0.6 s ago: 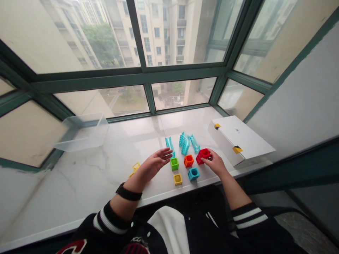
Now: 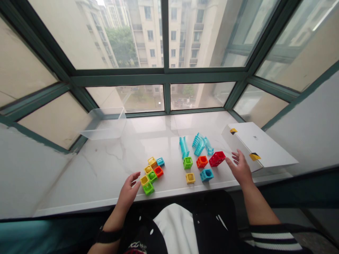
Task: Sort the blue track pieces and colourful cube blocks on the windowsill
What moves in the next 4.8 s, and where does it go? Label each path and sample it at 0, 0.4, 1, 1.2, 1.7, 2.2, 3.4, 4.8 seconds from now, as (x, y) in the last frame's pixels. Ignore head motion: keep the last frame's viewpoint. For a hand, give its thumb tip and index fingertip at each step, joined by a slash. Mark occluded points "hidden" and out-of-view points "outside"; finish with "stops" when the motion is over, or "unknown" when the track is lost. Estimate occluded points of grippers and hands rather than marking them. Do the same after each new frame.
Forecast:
green cube block: (148, 188) (148, 188) (148, 188) (157, 190) (161, 188) (170, 175) (166, 180) (176, 174)
left hand: (140, 182)/(140, 174) (146, 183)/(150, 173) (150, 187)/(157, 179) (157, 185)/(161, 179) (159, 185)/(162, 178) (154, 184)/(157, 177) (168, 185)/(168, 173) (176, 178)/(174, 167)
right hand: (226, 158)/(236, 149) (211, 159)/(216, 146) (162, 196)/(154, 188) (164, 194)/(161, 190) (167, 192)/(165, 189) (177, 176)/(179, 171) (170, 182)/(171, 171) (183, 170)/(176, 170)

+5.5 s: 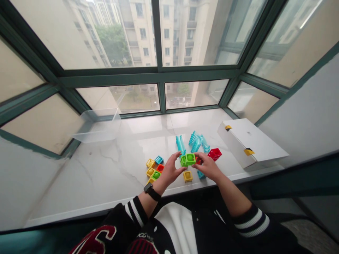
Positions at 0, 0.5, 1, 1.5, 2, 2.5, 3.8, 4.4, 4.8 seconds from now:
yellow cube block: (151, 181) (151, 181) (151, 181) (151, 181) (151, 181) (151, 181) (151, 181) (151, 184) (144, 184)
left hand: (186, 167)/(182, 153) (184, 167)/(183, 156) (182, 166)/(183, 158) (182, 166)/(184, 158) (182, 166)/(183, 156) (182, 166)/(182, 157) (153, 186)/(151, 176) (152, 187)/(154, 177) (142, 183)/(144, 177)
right hand: (192, 164)/(192, 156) (191, 161)/(190, 153) (190, 161)/(187, 153) (189, 161)/(187, 153) (190, 161)/(187, 153) (189, 161)/(187, 153) (178, 169)/(174, 165) (163, 192)/(155, 178) (163, 193)/(155, 178)

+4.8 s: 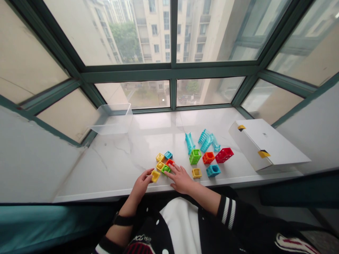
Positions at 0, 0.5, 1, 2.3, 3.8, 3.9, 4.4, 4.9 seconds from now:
yellow cube block: (155, 176) (157, 169) (175, 169) (208, 165) (198, 170) stops
left hand: (153, 175)/(154, 169) (154, 170)/(155, 164) (170, 168)/(172, 163) (190, 177)/(188, 169) (197, 176)/(194, 170) stops
right hand: (171, 186)/(164, 172) (170, 177)/(167, 161) (177, 174)/(175, 161) (207, 171)/(208, 161) (197, 174)/(197, 166) stops

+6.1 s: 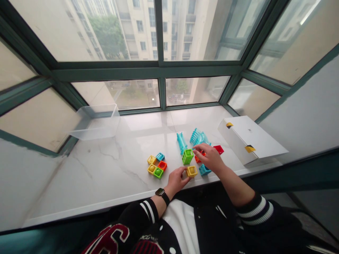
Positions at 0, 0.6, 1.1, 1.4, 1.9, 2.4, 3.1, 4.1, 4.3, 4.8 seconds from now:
left hand: (190, 178)/(188, 170) (190, 179)/(188, 170) (190, 179)/(188, 170) (190, 179)/(188, 171) (190, 179)/(188, 171) (177, 154)/(176, 151) (182, 151)/(181, 144) (182, 151)/(182, 144) (182, 151)/(182, 145) (181, 151)/(182, 149)
right hand: (195, 151)/(193, 150) (178, 139)/(183, 134) (180, 140)/(184, 136) stops

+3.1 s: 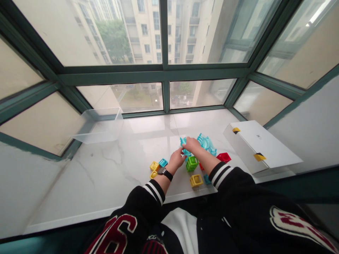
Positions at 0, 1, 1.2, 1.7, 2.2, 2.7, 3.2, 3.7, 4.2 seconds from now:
left hand: (185, 156)/(185, 149) (186, 157)/(185, 150) (186, 157)/(186, 151) (185, 157)/(185, 154) (185, 158)/(185, 157) (185, 158)/(185, 157) (164, 159)/(164, 161) (153, 183)/(152, 178) (158, 189)/(159, 181)

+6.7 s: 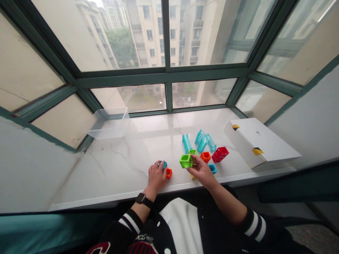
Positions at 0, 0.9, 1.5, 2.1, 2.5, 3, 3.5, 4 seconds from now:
green cube block: (186, 162) (183, 169) (184, 173) (195, 163) (197, 159) (203, 149) (194, 150) (194, 151)
left hand: (165, 169)/(165, 162) (180, 169)/(179, 170) (183, 171)/(184, 170) (196, 170)/(191, 162) (196, 166)/(192, 157) (191, 160)/(188, 148) (190, 160)/(190, 152) (190, 160)/(190, 152)
right hand: (187, 168)/(189, 156) (186, 173)/(183, 164) (187, 176)/(183, 161) (195, 166)/(194, 157) (198, 166)/(197, 152) (203, 154)/(207, 142) (196, 155)/(194, 144) (196, 156)/(193, 145)

